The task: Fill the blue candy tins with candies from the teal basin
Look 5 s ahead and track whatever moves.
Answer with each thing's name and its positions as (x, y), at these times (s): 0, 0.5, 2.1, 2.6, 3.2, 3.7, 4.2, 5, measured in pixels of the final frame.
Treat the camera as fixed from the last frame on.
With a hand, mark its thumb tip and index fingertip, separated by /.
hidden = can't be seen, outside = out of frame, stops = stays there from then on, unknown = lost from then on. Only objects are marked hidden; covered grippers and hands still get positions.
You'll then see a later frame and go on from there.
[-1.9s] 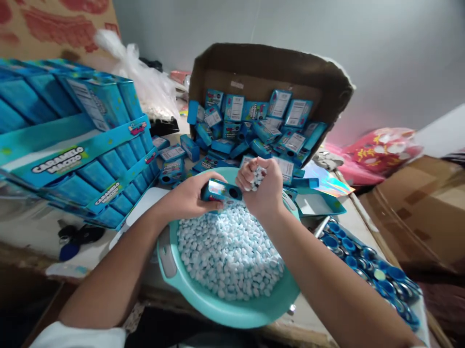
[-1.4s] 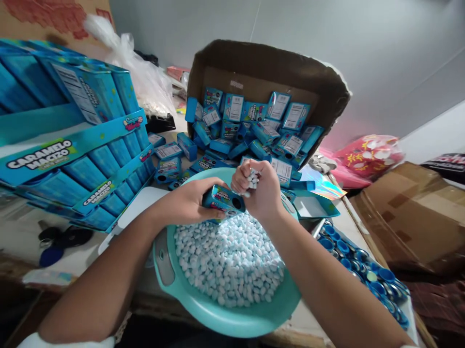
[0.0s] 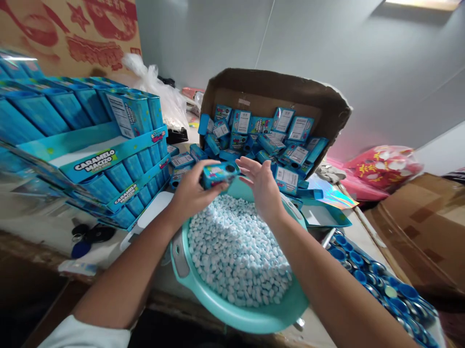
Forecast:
blue candy tin: (219, 175) (155, 197) (159, 209) (159, 209) (203, 172) (229, 206) (224, 196) (210, 185)
left hand: (226, 183)/(218, 163) (167, 200)/(144, 204) (90, 237)/(77, 245) (148, 229)/(138, 221) (214, 184)/(200, 164) (233, 215)/(232, 198) (228, 205)/(222, 183) (218, 192)/(209, 174)
right hand: (262, 158)/(235, 161) (212, 225)/(214, 222) (223, 234)/(222, 229) (204, 255)/(214, 226) (233, 201)/(239, 208) (249, 163)/(251, 179) (244, 167)/(217, 181) (234, 219)/(237, 222)

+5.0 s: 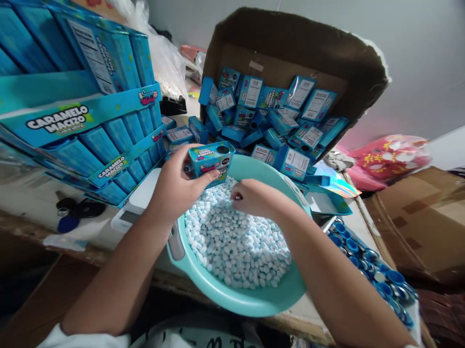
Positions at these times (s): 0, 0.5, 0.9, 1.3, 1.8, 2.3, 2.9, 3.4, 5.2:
blue candy tin: (211, 162) (221, 177) (223, 181) (221, 179) (222, 173) (221, 172) (222, 174) (168, 151) (158, 180)
left hand: (220, 172)/(210, 150) (224, 188)/(224, 167) (226, 192)/(230, 171) (230, 191)/(224, 166) (229, 187)/(223, 161) (228, 188)/(224, 162) (230, 190)/(227, 163) (177, 167)/(154, 141) outside
right hand: (235, 202)/(237, 205) (242, 176)/(240, 174) (238, 176)/(239, 166) (230, 165)/(230, 162) (242, 161)/(232, 152) (239, 162)/(232, 159) (246, 163)/(223, 167) (225, 201)/(222, 185) (220, 198)/(219, 197)

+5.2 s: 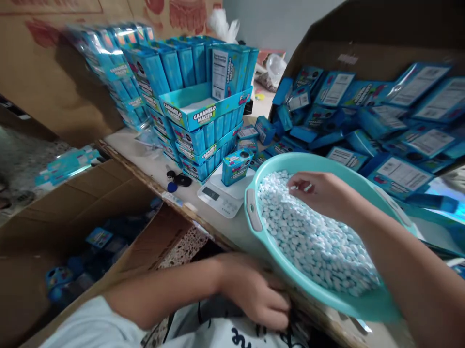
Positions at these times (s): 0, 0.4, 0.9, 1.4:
right hand: (291, 190)/(288, 189) (284, 206)/(287, 202) (287, 201)/(291, 208) (302, 160)/(298, 159)

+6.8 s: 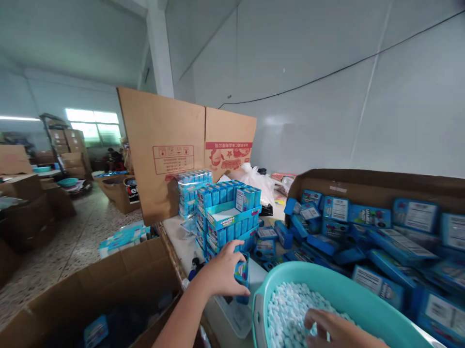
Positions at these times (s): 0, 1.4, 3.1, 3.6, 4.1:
blue candy tin: (242, 276) (241, 202) stops
blue candy tin: hidden hidden (256, 257) (308, 255) (311, 273)
left hand: (248, 300)/(247, 265) (250, 210)/(236, 213) (259, 270)/(257, 257) (308, 267)/(293, 244) (312, 283)/(306, 261)

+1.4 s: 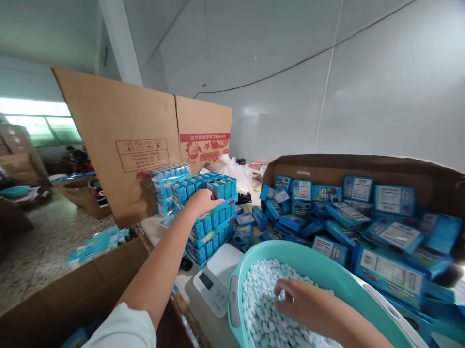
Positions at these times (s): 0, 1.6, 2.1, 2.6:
blue candy tin: hidden (233, 244) (274, 235) (278, 249)
left hand: (225, 200)/(212, 205) (236, 255)/(234, 243) (273, 246)/(262, 227) (278, 258)/(274, 240)

